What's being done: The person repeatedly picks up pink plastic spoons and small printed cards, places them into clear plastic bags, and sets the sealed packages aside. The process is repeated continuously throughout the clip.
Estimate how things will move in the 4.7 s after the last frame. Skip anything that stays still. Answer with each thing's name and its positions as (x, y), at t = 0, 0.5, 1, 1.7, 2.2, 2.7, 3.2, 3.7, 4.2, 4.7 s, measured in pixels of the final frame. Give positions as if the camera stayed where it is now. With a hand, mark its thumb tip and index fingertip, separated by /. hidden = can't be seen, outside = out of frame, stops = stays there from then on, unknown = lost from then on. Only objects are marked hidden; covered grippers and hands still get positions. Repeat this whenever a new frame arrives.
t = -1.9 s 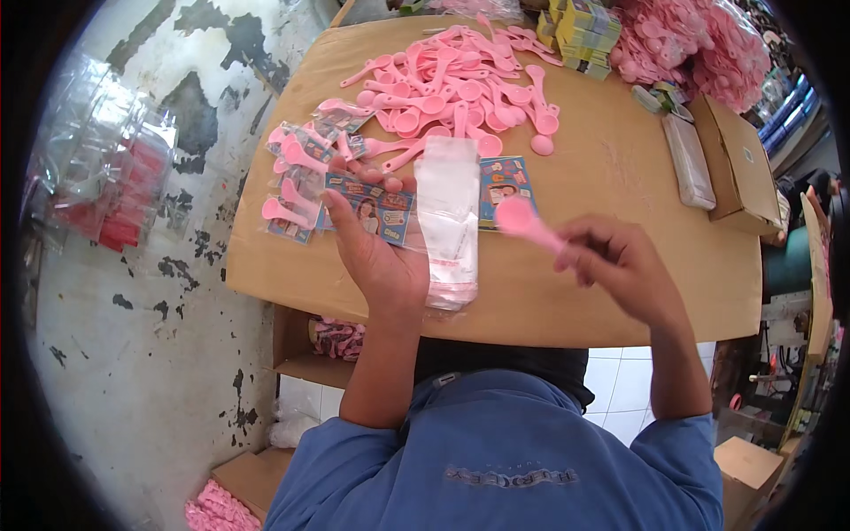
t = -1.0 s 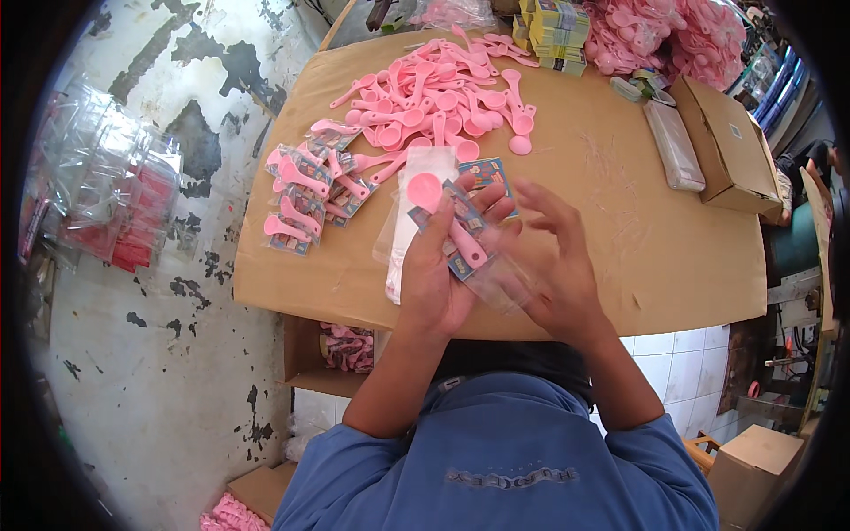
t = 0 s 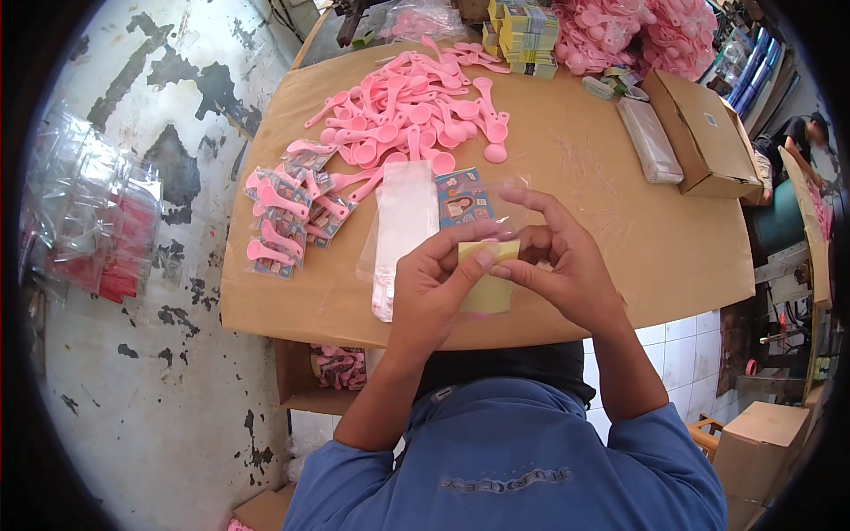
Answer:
pink plastic spoon: (478, 313) hidden hidden hidden (481, 329) (364, 259) (279, 202) stops
clear bag with printed card: (486, 272) (494, 285) (485, 278) (478, 269) (482, 287) (450, 254) (279, 203) stops
blue printed card: (464, 198) (464, 198) (464, 198) (464, 198) (464, 198) (464, 198) (464, 198) (465, 199) (470, 243) (493, 251)
clear plastic bag: hidden hidden hidden hidden hidden hidden (401, 239) (399, 236) (360, 226) (392, 240)
left hand: (492, 253)/(491, 216) (501, 275)/(482, 209) (491, 262)/(481, 226) (453, 250)/(452, 223) (441, 258)/(449, 249) (413, 261)/(393, 224) (327, 245)/(317, 229) (371, 225)/(364, 233) (370, 223)/(371, 198) (396, 224)/(390, 207)
right hand: (502, 267)/(503, 199) (517, 222)/(521, 199) (623, 172)/(632, 168) (511, 237)/(503, 230) (530, 260)/(512, 259) (493, 279)/(496, 240) (503, 221)/(512, 208) (485, 203)/(497, 207) (497, 238)/(491, 238) (510, 251)/(501, 248)

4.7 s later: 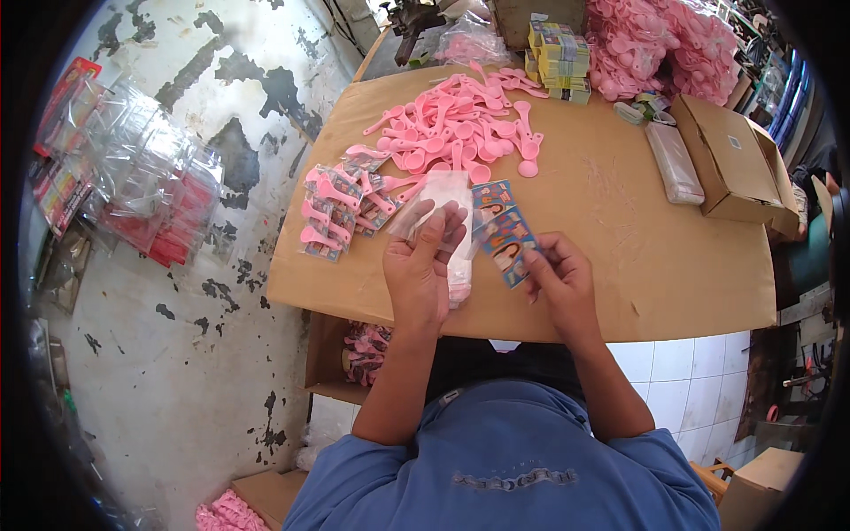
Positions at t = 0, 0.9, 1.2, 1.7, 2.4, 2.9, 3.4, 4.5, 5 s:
pink plastic spoon: (523, 117) (523, 117) (523, 117) (523, 117) (523, 117) (533, 111) (500, 256) (490, 244) (465, 225)
blue printed card: (511, 246) (483, 223) (483, 231) (474, 241) (424, 250) (406, 245) (433, 225) (448, 213) (470, 236)
clear plastic bag: (428, 228) (486, 226) (489, 237) (480, 248) (427, 252) (409, 247) (438, 225) (456, 217) (481, 248)
left hand: (433, 218)/(430, 204) (490, 230)/(489, 213) (499, 238)/(490, 207) (480, 225)/(471, 182) (401, 223)/(421, 205) (375, 222)/(395, 202) (397, 204)/(418, 179) (413, 191)/(440, 168) (454, 209)/(476, 187)
right hand: (530, 251)/(524, 249) (523, 241)/(530, 232) (519, 246)/(511, 237) (499, 259)/(515, 263) (533, 120)/(545, 122) (542, 122)/(549, 120) (523, 271)/(528, 263) (538, 274)/(531, 257) (521, 266)/(525, 238)

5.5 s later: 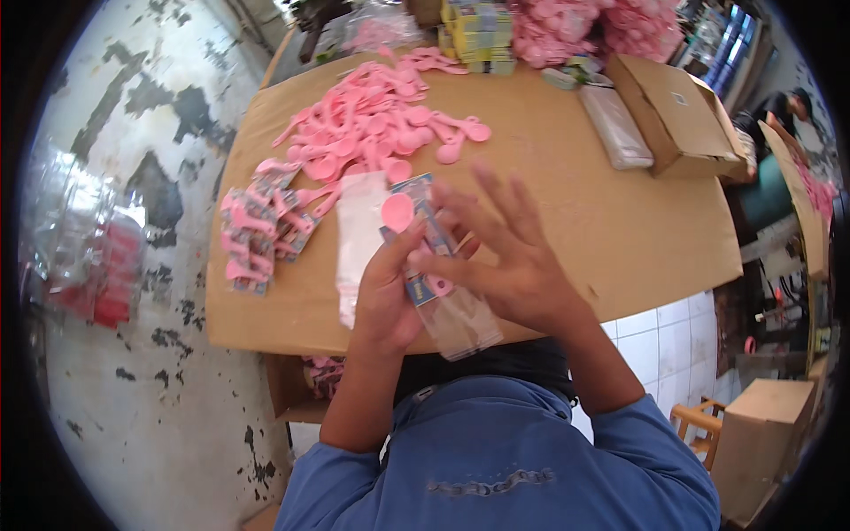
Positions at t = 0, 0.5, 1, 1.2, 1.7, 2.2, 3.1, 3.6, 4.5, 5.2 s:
pink plastic spoon: (416, 242) (463, 314) hidden hidden hidden hidden hidden (474, 330) (277, 248) (244, 235)
blue printed card: (422, 255) (468, 271) (463, 285) (468, 289) (478, 297) (470, 300) (458, 269) (466, 292) (277, 243) (247, 236)
clear plastic bag: (438, 281) (474, 251) (464, 270) (469, 274) (483, 282) (474, 286) (458, 269) (466, 291) (277, 243) (247, 236)
left hand: (416, 220)/(442, 191) (468, 252)/(470, 224) (470, 269)/(447, 204) (477, 283)/(461, 212) (481, 297)/(472, 226) (472, 301)/(465, 235) (432, 253)/(445, 237) (426, 274)/(433, 263) (287, 265)/(271, 242) (279, 447)/(335, 411)
right hand: (471, 261)/(441, 246) (484, 258)/(494, 196) (493, 223)/(492, 194) (492, 223)/(490, 199) (505, 230)/(504, 212) (501, 231)/(499, 217) (483, 246)/(479, 240) (491, 252)/(481, 255) (589, 213)/(584, 194) (550, 304)/(537, 258)

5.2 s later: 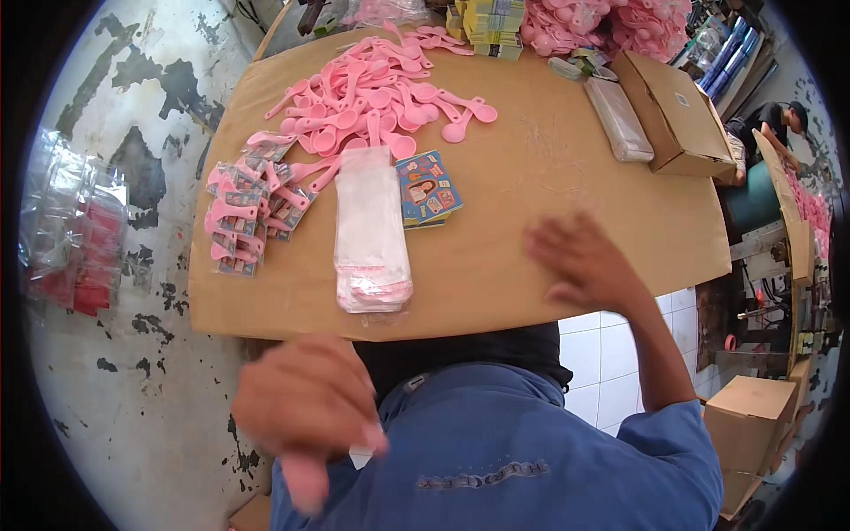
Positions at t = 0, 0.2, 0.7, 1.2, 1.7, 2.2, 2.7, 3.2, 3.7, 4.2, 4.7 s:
blue printed card: (428, 186) (428, 186) (428, 186) (428, 186) (428, 186) (432, 173) (477, 161) (458, 261) (473, 250) (469, 228) (481, 222)
clear plastic bag: hidden hidden hidden hidden (372, 223) (368, 222) (287, 207) (349, 235) (381, 215) (394, 213) (394, 206)
right hand: (549, 288)/(537, 242) (582, 242)/(578, 187) (565, 159)/(562, 126) (566, 203)/(566, 194) (518, 177)/(523, 181) (426, 177)/(444, 177) (490, 178)/(486, 170) (469, 260)/(461, 257) (486, 252)/(479, 252) (486, 237)/(479, 239) (502, 231)/(492, 233)

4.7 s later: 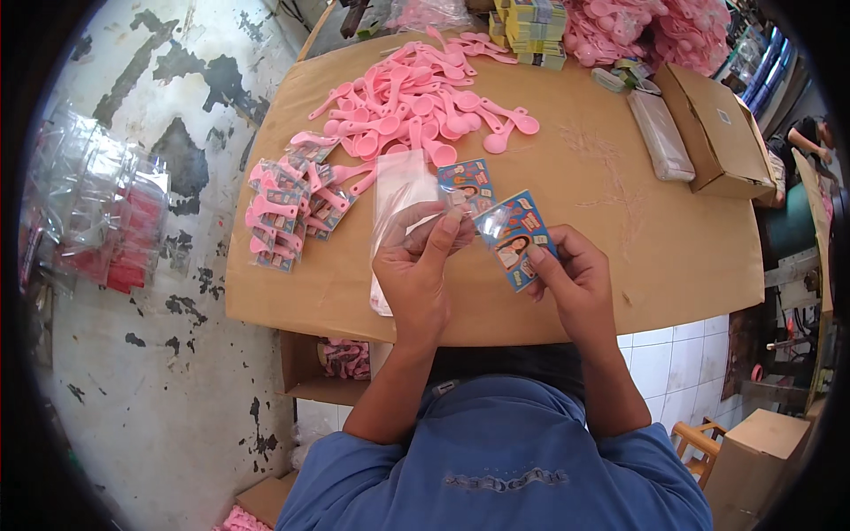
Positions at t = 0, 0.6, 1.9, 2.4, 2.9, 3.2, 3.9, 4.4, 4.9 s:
pink plastic spoon: (514, 118) (514, 118) (514, 118) (514, 118) (518, 158) (520, 189) (426, 236) (423, 234) (488, 310)
blue printed card: (517, 239) (511, 247) (449, 255) (373, 264) (390, 261) (348, 233) (439, 244) (434, 247) (501, 270)
clear plastic bag: (432, 215) (472, 216) (459, 261) (381, 263) (400, 263) (359, 234) (449, 251) (453, 267) (504, 252)
left hand: (447, 219)/(438, 204) (479, 227)/(473, 203) (440, 223)/(450, 191) (328, 237)/(345, 212) (348, 241)/(369, 206) (286, 227)/(307, 191) (393, 211)/(430, 182) (409, 201)/(447, 172) (468, 247)/(486, 208)
right hand: (537, 248)/(528, 249) (534, 257)/(528, 250) (482, 267)/(499, 263) (503, 115)/(498, 106) (506, 90)/(505, 81) (563, 193)/(577, 190) (478, 275)/(495, 233) (505, 281)/(487, 261) (515, 267)/(525, 193)

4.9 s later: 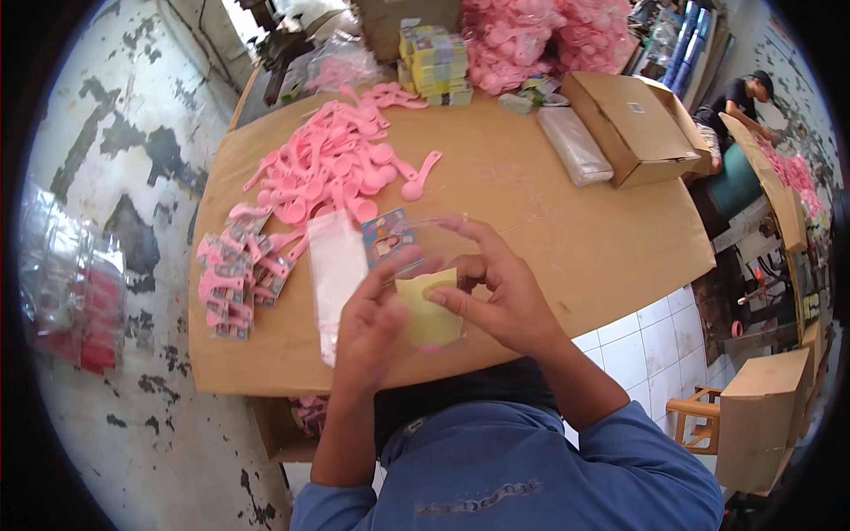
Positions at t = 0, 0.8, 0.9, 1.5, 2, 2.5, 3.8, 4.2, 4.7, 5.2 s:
pink plastic spoon: (428, 345) (408, 376) (409, 375) (410, 354) (417, 350) hidden (220, 279) stops
blue printed card: (430, 307) (421, 338) (423, 336) (411, 318) (417, 313) (402, 311) (223, 280) stops
clear plastic bag: (432, 289) (418, 320) (420, 320) (411, 309) (417, 313) (403, 314) (223, 280) stops
blue printed card: (388, 236) (388, 236) (388, 236) (388, 236) (388, 236) (388, 236) (421, 212) (396, 285) (412, 291) (395, 296)
clear plastic bag: hidden hidden hidden hidden hidden (324, 279) (349, 278) (277, 284) (341, 273) (359, 290)
left hand: (395, 291)/(410, 251) (430, 306)/(411, 253) (433, 310)/(416, 258) (411, 292)/(409, 271) (394, 293)/(395, 275) (405, 311)/(400, 284) (323, 277)/(318, 284) (274, 288)/(276, 271) (339, 275)/(331, 257) (362, 280)/(362, 263)
right hand: (443, 301)/(440, 232) (435, 257)/(427, 241) (438, 256)/(431, 242) (513, 222)/(513, 206) (450, 269)/(439, 267) (442, 300)/(441, 279) (430, 216)/(438, 218) (423, 286)/(421, 281) (432, 299)/(428, 296) (427, 301)/(423, 292)

